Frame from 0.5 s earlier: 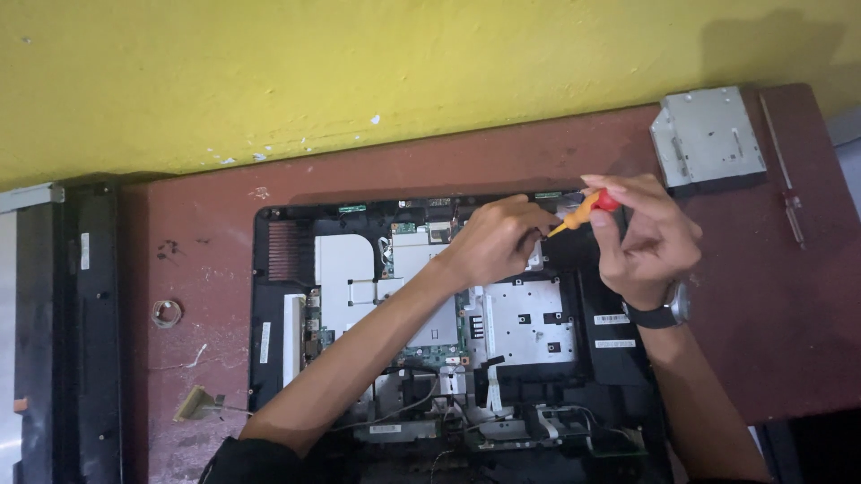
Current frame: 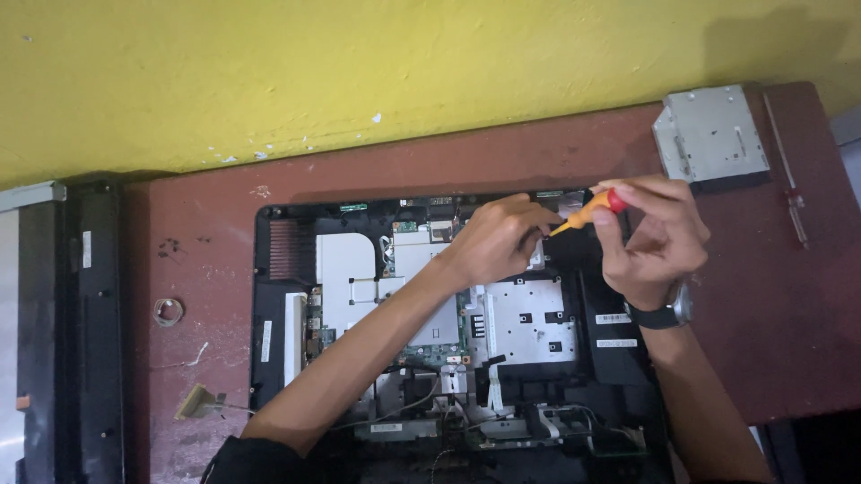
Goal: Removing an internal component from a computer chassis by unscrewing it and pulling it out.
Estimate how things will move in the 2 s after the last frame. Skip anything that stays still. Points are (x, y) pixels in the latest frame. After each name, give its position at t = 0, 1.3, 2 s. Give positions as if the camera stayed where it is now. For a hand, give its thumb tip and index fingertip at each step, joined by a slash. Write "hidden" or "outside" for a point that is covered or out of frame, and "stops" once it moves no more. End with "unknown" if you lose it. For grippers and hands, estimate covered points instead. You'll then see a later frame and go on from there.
right hand: (600, 203)/(620, 190) (609, 200)/(621, 189) (593, 219)/(613, 195)

